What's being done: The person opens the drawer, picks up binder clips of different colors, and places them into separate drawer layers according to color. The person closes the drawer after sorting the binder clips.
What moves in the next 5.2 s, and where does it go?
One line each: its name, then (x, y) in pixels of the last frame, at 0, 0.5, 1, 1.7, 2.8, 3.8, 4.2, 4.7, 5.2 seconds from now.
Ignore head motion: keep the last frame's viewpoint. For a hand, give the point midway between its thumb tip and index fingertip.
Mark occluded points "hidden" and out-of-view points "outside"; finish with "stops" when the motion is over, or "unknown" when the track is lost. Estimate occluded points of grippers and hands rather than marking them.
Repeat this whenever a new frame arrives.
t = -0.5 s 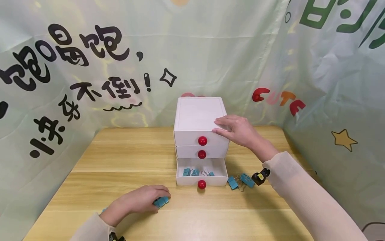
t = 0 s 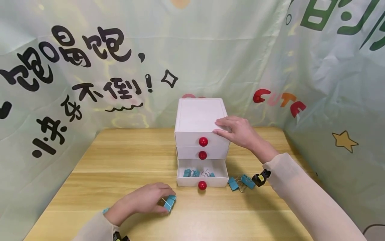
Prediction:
blue binder clip: (170, 203) (185, 192) (197, 176) (211, 169) hidden (214, 173) stops
left hand: (175, 205) (190, 192) (202, 177) (217, 171) (224, 169) (197, 175) (172, 178) (148, 187) (128, 207)

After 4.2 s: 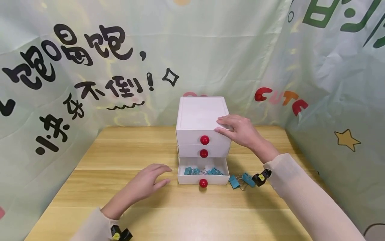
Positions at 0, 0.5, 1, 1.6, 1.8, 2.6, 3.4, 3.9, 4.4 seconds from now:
blue binder clip: (108, 214) (108, 214) (108, 214) (108, 213) (110, 211) (128, 198) (155, 180) (172, 168) (185, 164)
left hand: (173, 176) (150, 185) (129, 204) (119, 217) (119, 216) (135, 199) (160, 182) (177, 169) (191, 166)

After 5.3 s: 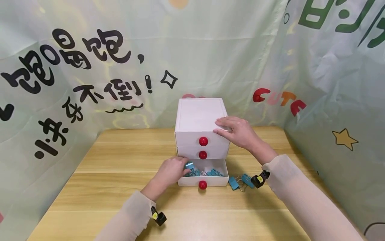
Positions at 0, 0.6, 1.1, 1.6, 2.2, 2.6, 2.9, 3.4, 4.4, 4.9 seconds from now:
left hand: (193, 167) (192, 154) (190, 138) (193, 126) stops

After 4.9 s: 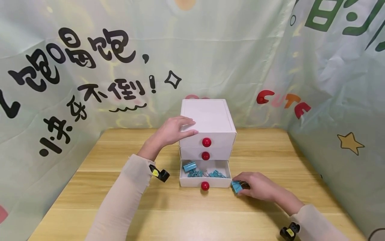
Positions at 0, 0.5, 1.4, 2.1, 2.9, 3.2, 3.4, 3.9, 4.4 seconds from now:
blue binder clip: (237, 187) (237, 180) (217, 169) (214, 163) stops
right hand: (239, 187) (238, 181) (219, 172) (224, 170) (243, 178) (249, 184) (251, 186) (252, 183) (251, 181)

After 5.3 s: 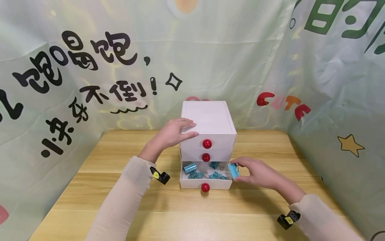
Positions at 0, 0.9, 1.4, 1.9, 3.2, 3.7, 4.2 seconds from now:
blue binder clip: (234, 171) (215, 171) stops
right hand: (236, 172) (218, 172) (219, 169) (222, 174) (210, 192) (207, 187) (206, 185)

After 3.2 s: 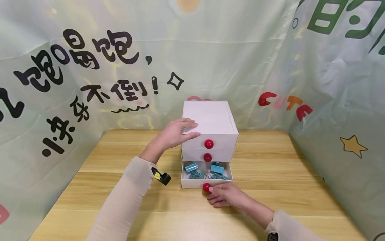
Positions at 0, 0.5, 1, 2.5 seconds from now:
right hand: (211, 192) (208, 187) (207, 185) unknown

